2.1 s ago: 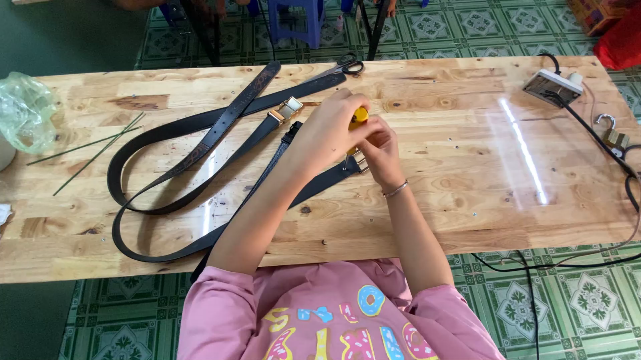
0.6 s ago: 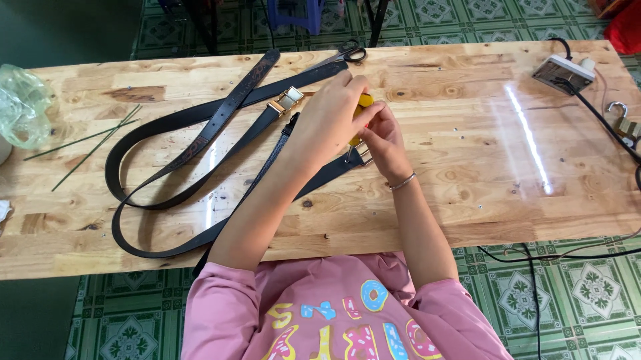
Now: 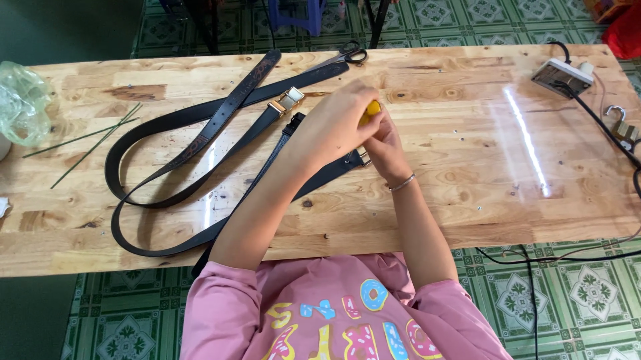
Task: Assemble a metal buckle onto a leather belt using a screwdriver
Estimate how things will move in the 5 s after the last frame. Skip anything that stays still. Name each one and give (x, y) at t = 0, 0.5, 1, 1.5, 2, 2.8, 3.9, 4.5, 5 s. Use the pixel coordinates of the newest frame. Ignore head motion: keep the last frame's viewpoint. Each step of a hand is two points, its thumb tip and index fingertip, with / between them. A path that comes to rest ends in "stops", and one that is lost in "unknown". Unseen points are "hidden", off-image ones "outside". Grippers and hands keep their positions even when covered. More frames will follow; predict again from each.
left hand: (381, 119)/(380, 104) (382, 123)/(382, 106) (379, 120)/(391, 99) (380, 117)/(372, 99) (380, 116)/(373, 100) (384, 118)/(386, 101) (385, 112)/(387, 95) (377, 111)/(375, 97) (374, 112)/(363, 90)
right hand: (356, 137)/(362, 109) (357, 140)/(357, 119) (373, 129)/(365, 130) (367, 128)/(361, 116) (369, 129)/(360, 120) (377, 122)/(360, 108) (376, 119)/(359, 103) (372, 124)/(354, 113) (367, 121)/(359, 114)

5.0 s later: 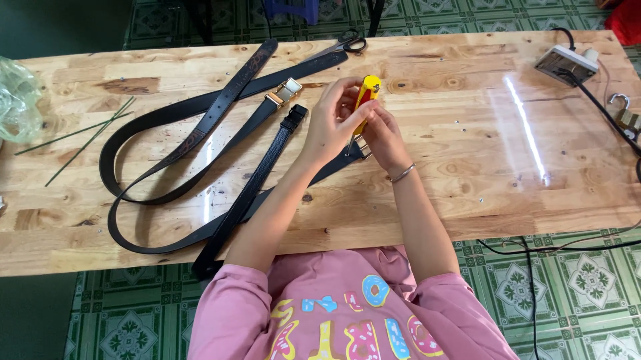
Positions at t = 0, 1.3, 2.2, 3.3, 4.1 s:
left hand: (374, 102)/(362, 79) (374, 114)/(370, 85) (367, 107)/(381, 80) (361, 102)/(388, 80) (379, 98)/(382, 79)
right hand: (367, 112)/(358, 105) (367, 117)/(356, 118) (365, 116)/(349, 101) (364, 110)/(345, 108) (351, 118)/(358, 97)

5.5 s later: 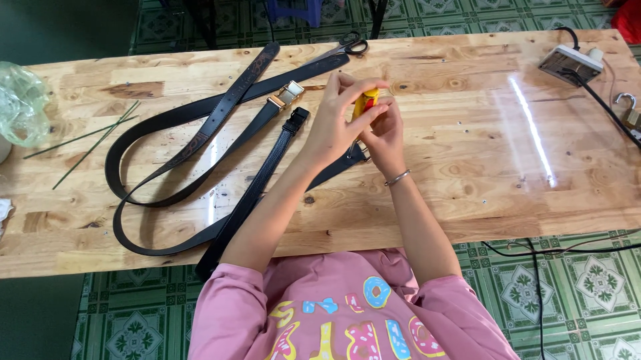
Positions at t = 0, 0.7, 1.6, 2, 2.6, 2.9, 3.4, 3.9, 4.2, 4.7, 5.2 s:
yellow and red screwdriver: (366, 105) (381, 114) (368, 107) (348, 113) (360, 112) (357, 108) (363, 109) stops
left hand: (381, 109)/(383, 80) (389, 122)/(400, 94) (380, 116)/(380, 86) (371, 106)/(371, 97) (360, 103)/(371, 81) (359, 102)/(368, 81) (381, 113)/(381, 85) (384, 119)/(388, 90) (379, 113)/(383, 88) (384, 115)/(387, 93) (372, 114)/(385, 89)
right hand: (356, 123)/(371, 108) (354, 125)/(371, 100) (352, 124)/(368, 111) (336, 133)/(359, 105) (343, 130)/(359, 108) (346, 125)/(362, 113) (350, 122)/(370, 111) (353, 124)/(375, 120) (350, 125)/(378, 116) (349, 126)/(371, 121) (352, 125)/(363, 119)

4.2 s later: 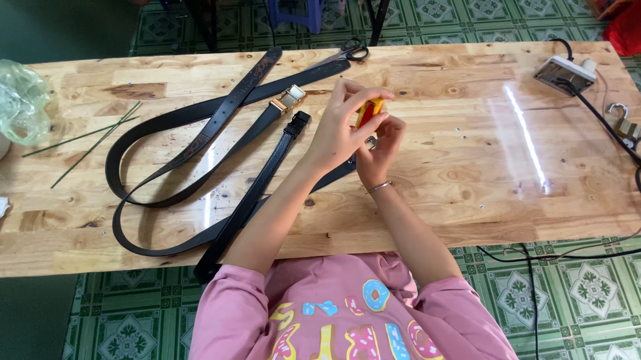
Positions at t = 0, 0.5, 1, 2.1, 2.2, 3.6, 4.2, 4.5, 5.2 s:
left hand: (383, 115)/(387, 92) (387, 118)/(391, 96) (376, 116)/(389, 93) (383, 112)/(382, 96) (391, 113)/(388, 86) (376, 110)/(381, 90) (390, 114)/(390, 86) (372, 120)/(390, 96) (344, 155)/(352, 125)
right hand: (352, 128)/(380, 120) (351, 128)/(373, 124) (354, 128)/(365, 122) (350, 130)/(370, 127) (354, 131)/(379, 127) (353, 126)/(367, 123) (350, 134)/(369, 117) (370, 133)/(374, 122) (371, 139)/(380, 119)

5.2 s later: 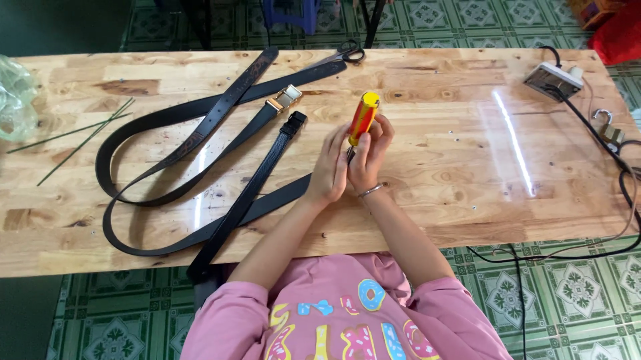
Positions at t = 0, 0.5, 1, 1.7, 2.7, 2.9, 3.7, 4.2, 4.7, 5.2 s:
yellow and red screwdriver: (363, 120) (369, 120) (372, 129) (372, 130) (356, 126) (363, 126) (358, 122) stops
left hand: (341, 152)/(349, 123) (352, 153)/(356, 144) (353, 155)/(353, 154) (352, 157)/(358, 148) (351, 156)/(356, 146) (349, 158)/(356, 149) (350, 156)/(355, 147) (350, 156)/(355, 153) (353, 155)/(357, 148) (348, 154)/(353, 154)
right hand: (367, 137)/(377, 117) (351, 131)/(376, 120) (349, 131)/(382, 129) (348, 133)/(373, 131) (356, 140)/(353, 129) (346, 134)/(373, 127) (354, 136)/(353, 126) (344, 135)/(372, 125) (357, 139)/(363, 124) (343, 132)/(367, 123)

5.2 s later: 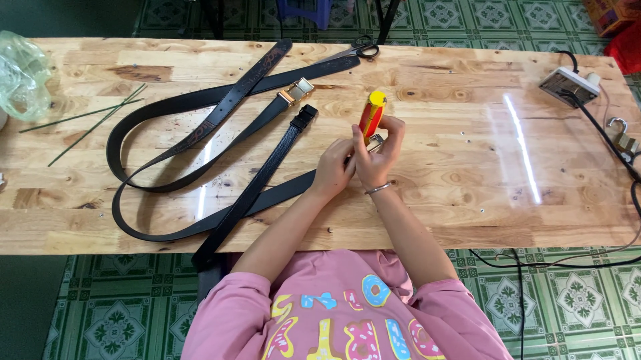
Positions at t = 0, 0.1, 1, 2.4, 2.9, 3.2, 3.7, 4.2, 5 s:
yellow and red screwdriver: (371, 117) (370, 116) (374, 118) (377, 123) (374, 113) (381, 117) (384, 116) (385, 114) (382, 122)
left hand: (359, 149)/(363, 149) (359, 150)/(362, 150) (360, 147)/(367, 139) (360, 153)/(363, 151) (361, 144)/(365, 143) (363, 146)/(365, 141) (363, 147)/(369, 135) (363, 147)/(368, 135) (367, 148)/(366, 140)
right hand: (355, 127)/(380, 118) (356, 128)/(379, 117) (364, 132)/(376, 117) (348, 130)/(379, 113) (359, 128)/(386, 113) (370, 126)/(390, 117) (388, 125)/(378, 112) (378, 129)/(394, 102) (379, 133)/(386, 105)

